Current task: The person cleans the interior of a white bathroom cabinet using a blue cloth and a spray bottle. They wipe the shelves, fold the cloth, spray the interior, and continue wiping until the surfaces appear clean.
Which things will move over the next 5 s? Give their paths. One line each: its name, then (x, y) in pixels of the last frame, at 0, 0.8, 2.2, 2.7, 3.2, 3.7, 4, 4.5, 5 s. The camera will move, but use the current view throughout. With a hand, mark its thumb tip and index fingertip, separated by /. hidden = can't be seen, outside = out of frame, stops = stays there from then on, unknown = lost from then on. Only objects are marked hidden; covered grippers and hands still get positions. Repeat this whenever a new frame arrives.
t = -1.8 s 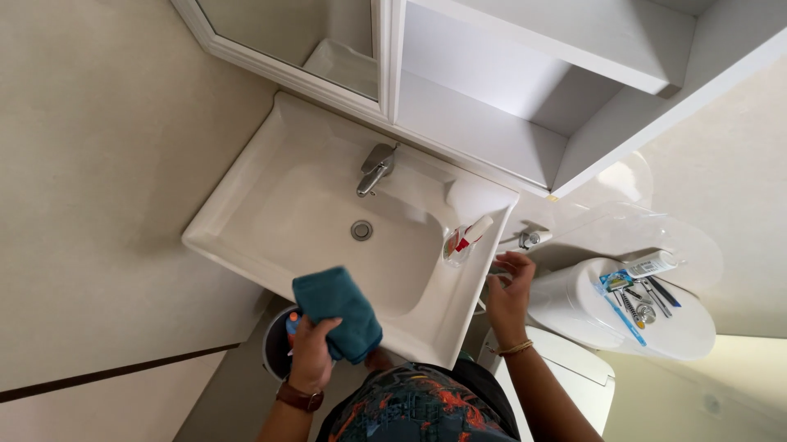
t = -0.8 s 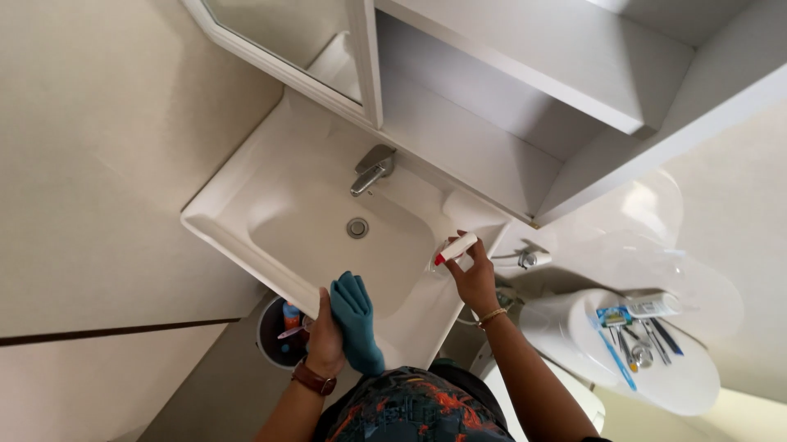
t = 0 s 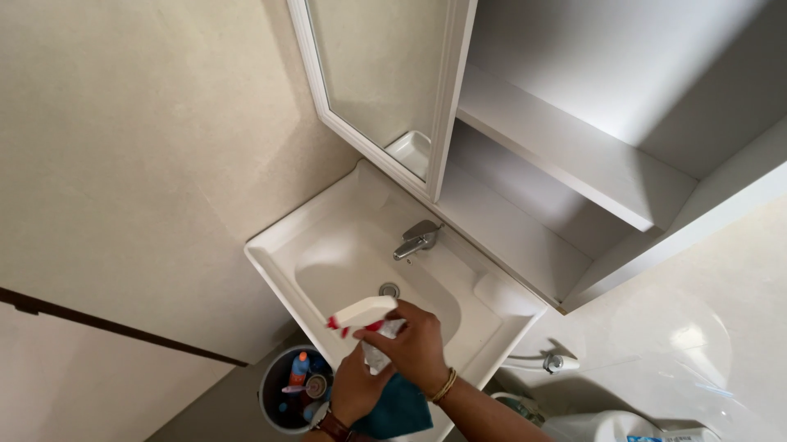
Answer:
teal blue cloth: (398, 408) (388, 432) (474, 441) outside outside outside outside outside (143, 426)
clear spray bottle with white and red trigger: (376, 336) (354, 366) (464, 360) (467, 364) (414, 395) (261, 423) (207, 404) (178, 405) (160, 374)
white-framed sliding mirror door: (381, 74) (392, 133) (497, 177) (512, 220) (604, 284) stops
left hand: (403, 361)/(383, 335) (380, 382)/(351, 403) (475, 387)/(461, 391) (477, 396)/(466, 397) (432, 424)/(414, 413) outside (214, 432)/(208, 425) (169, 432)/(175, 410) (178, 392)/(194, 366)
right hand: (363, 332)/(387, 308) (430, 194)/(437, 194) (539, 284)/(537, 274) (563, 311)/(558, 292) (493, 373)/(516, 351) outside/(348, 431) outside/(312, 427) (215, 390)/(218, 377) (118, 389)/(144, 344)

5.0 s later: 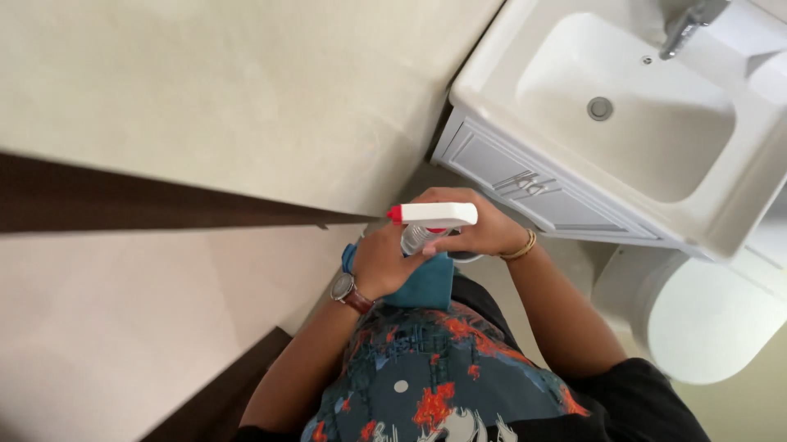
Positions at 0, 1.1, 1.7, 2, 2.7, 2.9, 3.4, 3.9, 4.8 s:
teal blue cloth: (422, 284) (452, 236) (563, 129) (613, 58) outside outside outside outside outside
clear spray bottle with white and red trigger: (424, 231) (487, 152) (608, 34) outside outside outside hidden hidden outside
left hand: (438, 241)/(416, 222) (469, 196)/(451, 157) (596, 87)/(555, 30) (668, 26)/outside outside outside outside outside outside
right hand: (421, 252)/(404, 207) (479, 148)/(490, 118) (625, 7)/outside outside outside unknown

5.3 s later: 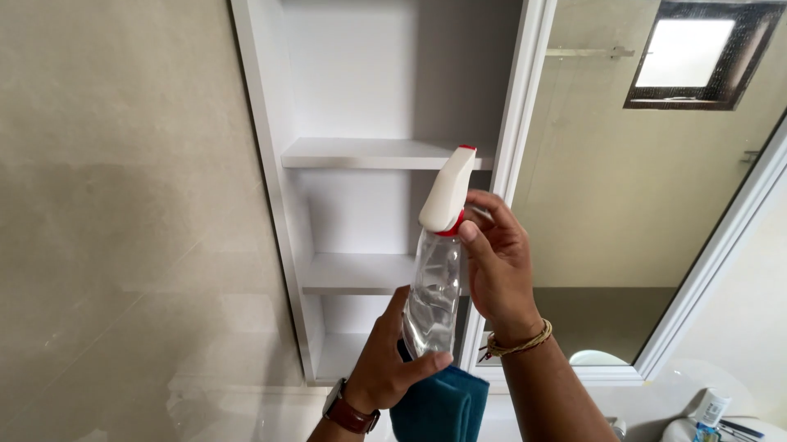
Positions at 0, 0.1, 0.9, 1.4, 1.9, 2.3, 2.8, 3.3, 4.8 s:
teal blue cloth: (440, 403) (443, 400) (435, 397) (443, 416) (480, 390) (513, 375) (538, 358) (529, 378) (468, 366)
clear spray bottle with white and red trigger: (435, 276) (436, 275) (481, 265) (464, 304) (494, 262) (537, 215) (546, 198) (583, 207) (446, 215)
left hand: (452, 353)/(441, 289) (456, 346)/(433, 288) (454, 338)/(409, 282) (477, 363)/(426, 308) (504, 330)/(446, 278) (517, 275)/(501, 256) (580, 257)/(506, 225) (576, 298)/(538, 266) (429, 271)/(421, 255)
right hand: (466, 226)/(460, 194) (448, 234)/(460, 190) (513, 204)/(519, 177) (478, 245)/(474, 210) (499, 192)/(490, 178) (509, 109)/(497, 152) (512, 94)/(497, 105) (519, 91)/(510, 144) (422, 122)/(406, 127)

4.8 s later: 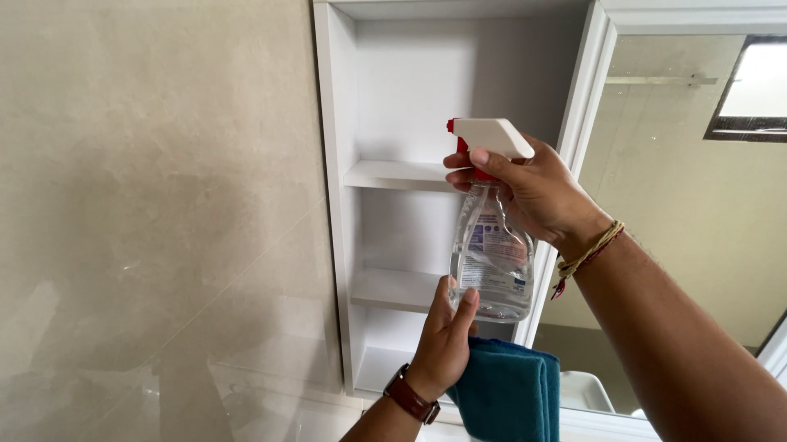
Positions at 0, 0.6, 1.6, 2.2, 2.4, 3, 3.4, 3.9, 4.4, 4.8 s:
teal blue cloth: (507, 393) (500, 403) (491, 426) (486, 403) (508, 404) (503, 411) (505, 406) (489, 389) (466, 343) (484, 394)
clear spray bottle with white and red trigger: (492, 239) (498, 270) (499, 257) (503, 265) (497, 271) (491, 281) (495, 286) (499, 273) (502, 247) (481, 290)
left hand: (473, 293)/(465, 277) (466, 298)/(492, 307) (499, 341)/(513, 327) (499, 335)/(468, 290) (530, 341)/(474, 287) (524, 355)/(498, 309) (538, 355)/(461, 304) (522, 330)/(461, 280) (495, 302)/(432, 236) (502, 358)/(472, 301)
right hand: (474, 151)/(459, 156) (508, 237)/(480, 173) (489, 176)/(469, 191) (493, 182)/(482, 165) (491, 186)/(482, 167) (479, 217)/(493, 189) (481, 214)/(467, 226) (510, 198)/(495, 213) (575, 189)/(565, 172) (494, 278)/(508, 207)

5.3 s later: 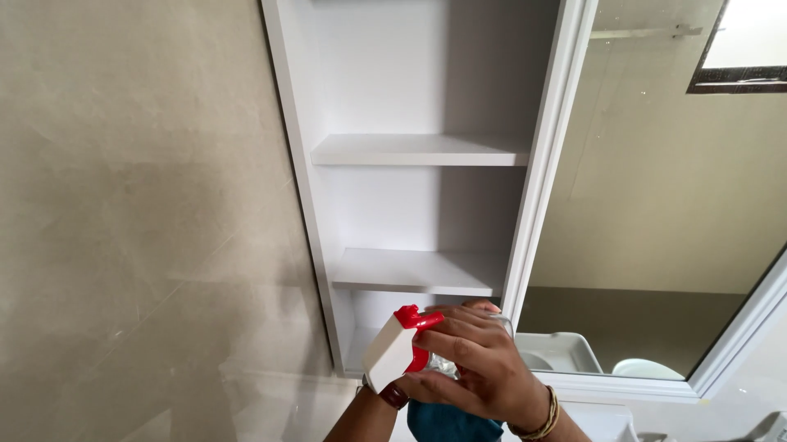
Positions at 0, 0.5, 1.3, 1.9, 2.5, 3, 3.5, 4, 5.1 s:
teal blue cloth: (453, 422) (461, 401) (434, 380) (435, 385) (469, 420) outside outside (458, 413) (436, 435)
clear spray bottle with white and red trigger: (433, 349) (472, 302) (453, 205) (419, 227) (475, 334) (527, 386) (497, 362) (479, 307) (493, 327)
left hand: outside/(472, 403) (483, 321)/(451, 287) (445, 324)/(419, 294) (451, 326)/(402, 284) (462, 380)/(425, 329) (500, 422)/(472, 369) (481, 409)/(450, 357) (459, 358)/(409, 310) (447, 363)/(438, 355)
right hand: (417, 377)/(418, 341) (448, 291)/(485, 229) (508, 151)/(494, 123) (447, 171)/(429, 161) (559, 321)/(510, 264) (611, 399)/(603, 342) (572, 355)/(531, 293) (539, 262)/(518, 232) (509, 289)/(495, 291)

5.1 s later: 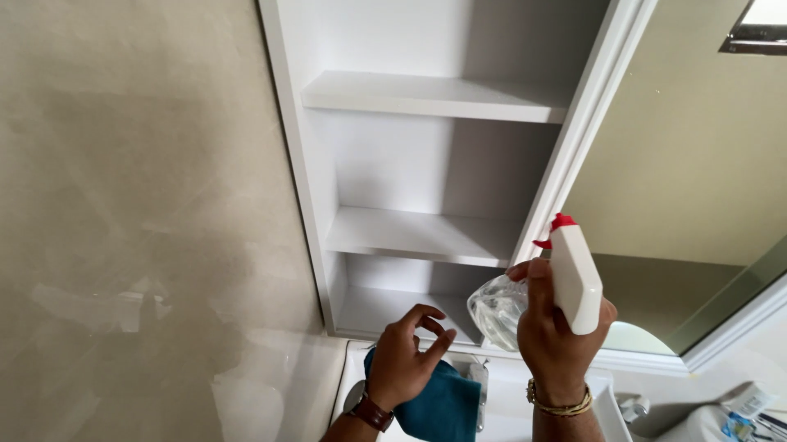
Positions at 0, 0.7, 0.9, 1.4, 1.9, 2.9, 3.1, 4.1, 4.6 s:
teal blue cloth: (440, 403) (431, 406) (429, 406) (430, 409) (427, 413) (428, 416) (420, 423) (381, 373) (402, 385)
clear spray bottle with white and red trigger: (516, 304) (473, 323) (475, 338) (509, 338) (511, 374) (510, 358) (482, 340) hidden hidden
left hand: (455, 332)/(445, 323) (437, 335)/(433, 321) (430, 336)/(428, 323) (438, 340)/(432, 330) (438, 343)/(432, 333) (438, 348)/(432, 334) (436, 354)/(427, 350) (366, 331)/(356, 333) (403, 342)/(389, 337)
right hand: (539, 264)/(522, 265) (476, 292)/(471, 275) (484, 289)/(471, 296) (532, 304)/(533, 285) (521, 332)/(518, 318) (485, 311)/(481, 338) (467, 303)/(462, 320) (354, 423)/(367, 389) outside/(376, 408)

